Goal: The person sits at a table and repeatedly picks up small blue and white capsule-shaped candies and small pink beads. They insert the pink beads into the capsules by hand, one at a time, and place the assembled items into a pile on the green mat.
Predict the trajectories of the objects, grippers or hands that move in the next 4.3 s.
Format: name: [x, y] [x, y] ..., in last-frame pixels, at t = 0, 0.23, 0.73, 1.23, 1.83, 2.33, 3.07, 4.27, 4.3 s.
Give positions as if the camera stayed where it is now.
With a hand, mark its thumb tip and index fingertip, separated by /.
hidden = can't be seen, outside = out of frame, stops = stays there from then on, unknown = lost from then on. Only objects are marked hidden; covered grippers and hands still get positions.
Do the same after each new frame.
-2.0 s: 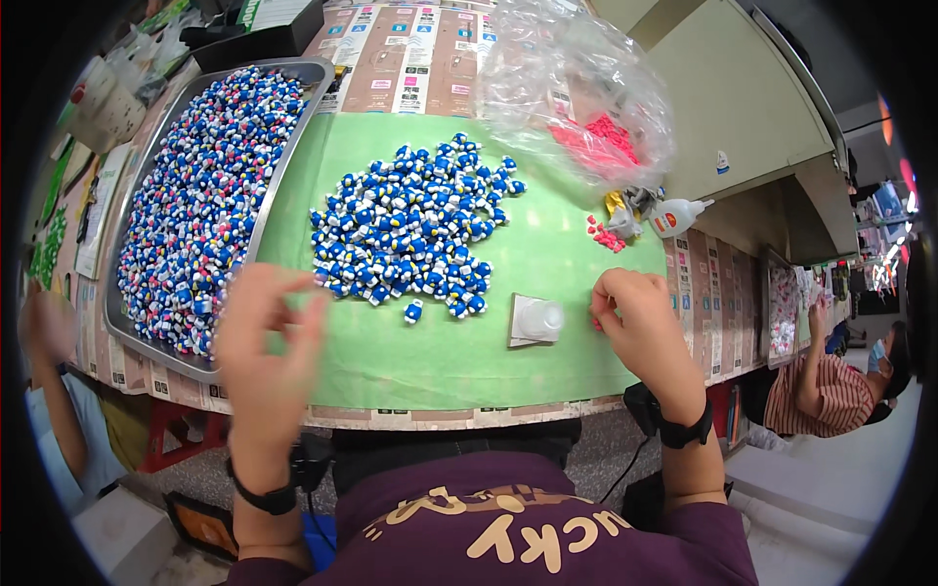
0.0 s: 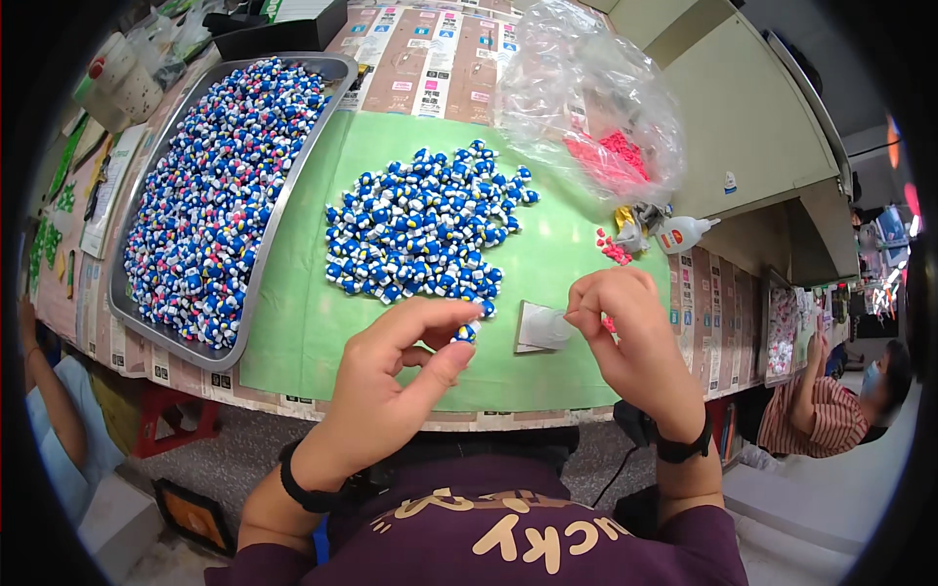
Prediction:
blue and white capsule figure: [465, 334] [466, 334] [524, 346] [519, 376] hidden hidden hidden hidden hidden
blue and white capsule figure: hidden hidden hidden hidden hidden [387, 308] [416, 329] hidden hidden
small pink bead: hidden hidden [550, 356] [522, 382] hidden hidden hidden hidden hidden
left hand: [471, 354]/[478, 317] [460, 355]/[470, 316] [513, 370]/[517, 330] [509, 396]/[510, 382] [279, 265]/[266, 242] [389, 320]/[401, 282] [421, 354]/[424, 309] [509, 392]/[530, 372] [508, 386]/[530, 364]
right hand: [590, 320]/[590, 320] [590, 317]/[588, 318] [559, 358]/[598, 377] [526, 379]/[575, 369] [702, 300]/[727, 304] [634, 326]/[641, 320] [626, 322]/[632, 315] [576, 362]/[598, 363] [586, 345]/[605, 346]

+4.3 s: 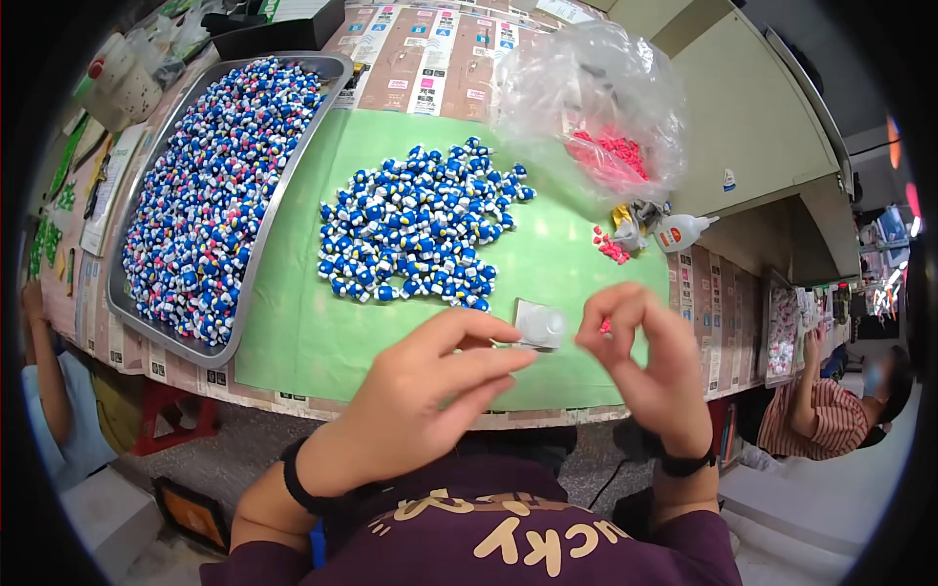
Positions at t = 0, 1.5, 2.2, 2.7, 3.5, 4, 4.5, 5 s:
blue and white capsule figure: hidden hidden hidden hidden [513, 390] [491, 368] [470, 346] [510, 347]
small pink bead: hidden hidden hidden hidden [551, 396] [544, 384] [535, 370] [525, 354]
left hand: [504, 384]/[526, 363] [452, 378]/[453, 367] [457, 327]/[467, 308] [441, 337]/[450, 322] [525, 405]/[540, 388] [516, 391]/[541, 377] [465, 362]/[476, 334] [495, 370]/[500, 334]
right hand: [583, 344]/[602, 346] [556, 352]/[617, 343] [613, 332]/[615, 331] [605, 341]/[608, 338] [562, 400]/[581, 415] [567, 382]/[600, 377] [587, 310]/[579, 314] [537, 361]/[585, 371]

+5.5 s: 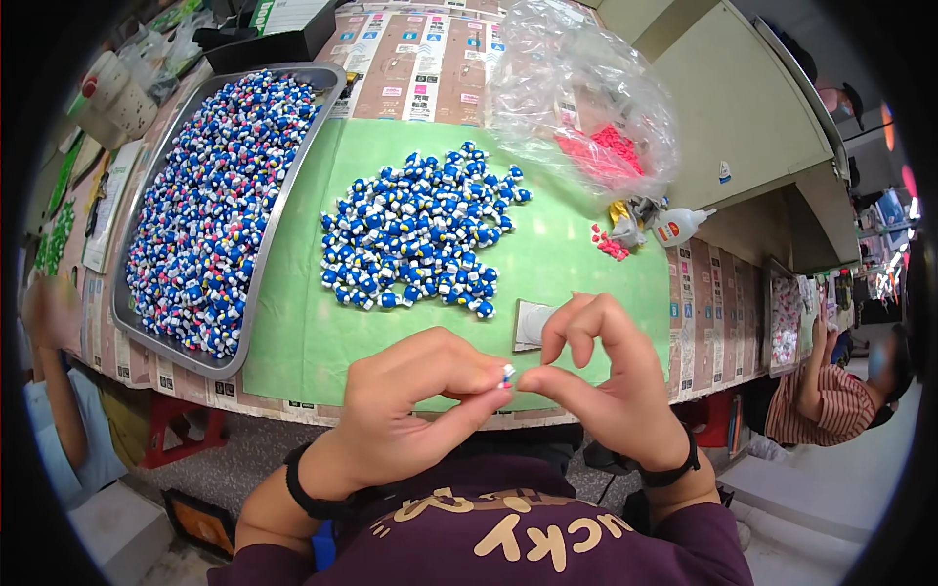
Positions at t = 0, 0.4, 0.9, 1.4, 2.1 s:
blue and white capsule figure: hidden hidden [394, 316] [429, 342] [488, 384]
left hand: [482, 384]/[483, 372] [242, 269]/[226, 254] [388, 323]/[392, 310] [463, 362]/[483, 346] [514, 395]/[521, 392]
right hand: [537, 369]/[587, 356] [650, 308]/[672, 313] [619, 345]/[622, 340] [595, 356]/[604, 359] [551, 409]/[561, 411]

